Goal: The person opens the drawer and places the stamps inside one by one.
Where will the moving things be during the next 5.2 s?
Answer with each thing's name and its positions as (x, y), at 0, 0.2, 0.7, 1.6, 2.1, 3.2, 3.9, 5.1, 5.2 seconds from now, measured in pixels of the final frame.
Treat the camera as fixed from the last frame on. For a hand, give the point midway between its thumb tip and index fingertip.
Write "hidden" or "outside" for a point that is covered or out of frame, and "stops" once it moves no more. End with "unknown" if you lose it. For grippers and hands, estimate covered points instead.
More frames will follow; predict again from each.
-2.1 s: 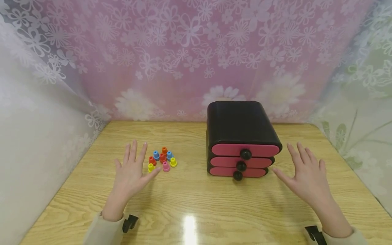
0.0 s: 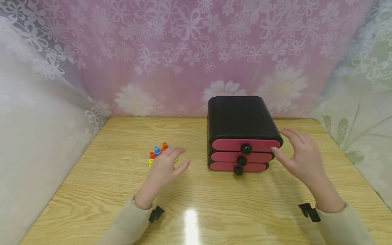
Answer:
pink drawer with black knob: (246, 145) (246, 145) (246, 145) (246, 145) (246, 145) (246, 145) (247, 148) (251, 158) (251, 158)
left hand: (192, 155) (198, 155) (218, 154) (243, 151) (249, 151) (253, 150) (253, 155) (260, 180) (260, 180)
right hand: (279, 139) (276, 137) (273, 132) (268, 124) (264, 124) (261, 125) stops

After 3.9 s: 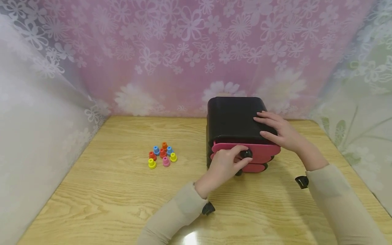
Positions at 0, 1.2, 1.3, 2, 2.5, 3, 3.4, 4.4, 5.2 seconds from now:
pink drawer with black knob: (247, 149) (251, 159) (251, 159) (250, 162) stops
left hand: (253, 155) (259, 180) (259, 180) (260, 189) (259, 192) (259, 193) (256, 194) (207, 180) (174, 161)

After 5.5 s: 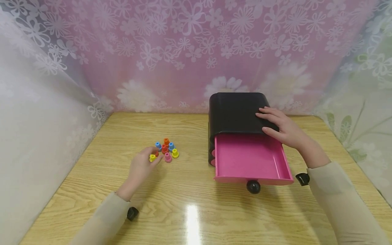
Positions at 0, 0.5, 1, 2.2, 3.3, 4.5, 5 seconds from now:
yellow stamp: (153, 158) (153, 158) (154, 159) (154, 160) (176, 146) (209, 140) (222, 142)
left hand: (166, 153) (161, 155) (159, 159) (159, 157) (182, 147) (214, 137) (229, 141)

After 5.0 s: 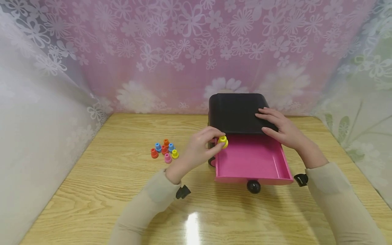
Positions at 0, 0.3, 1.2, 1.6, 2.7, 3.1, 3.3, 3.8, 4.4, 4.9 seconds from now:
yellow stamp: (223, 142) (233, 144) (258, 150) (263, 156) (267, 163) stops
left hand: (229, 141) (239, 144) (262, 151) (268, 155) (272, 163) (271, 163) (266, 159) (246, 147) (210, 138) (181, 138)

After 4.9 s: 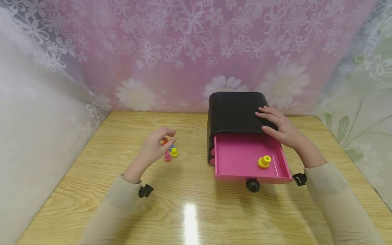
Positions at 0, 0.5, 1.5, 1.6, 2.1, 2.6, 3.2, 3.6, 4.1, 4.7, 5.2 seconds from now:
red stamp: (154, 152) (154, 152) (154, 152) (154, 152) (154, 151) (153, 151) (159, 146) (172, 143) (196, 140) (222, 143) (231, 150)
left hand: (181, 136) (164, 139) (161, 146) (161, 147) (160, 150) (159, 150) (164, 145) (178, 141) (200, 138) (227, 142) (237, 149)

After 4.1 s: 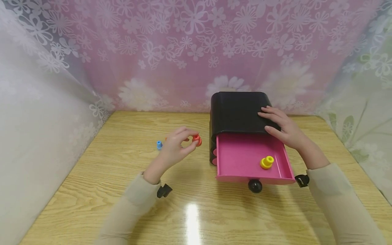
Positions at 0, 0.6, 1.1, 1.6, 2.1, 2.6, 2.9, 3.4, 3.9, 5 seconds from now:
red stamp: (197, 140) (224, 143) (233, 150) (234, 154) (235, 158) stops
left hand: (202, 138) (229, 142) (239, 150) (240, 156) (240, 160) (240, 160) (241, 160) (241, 160) (245, 160) (265, 188)

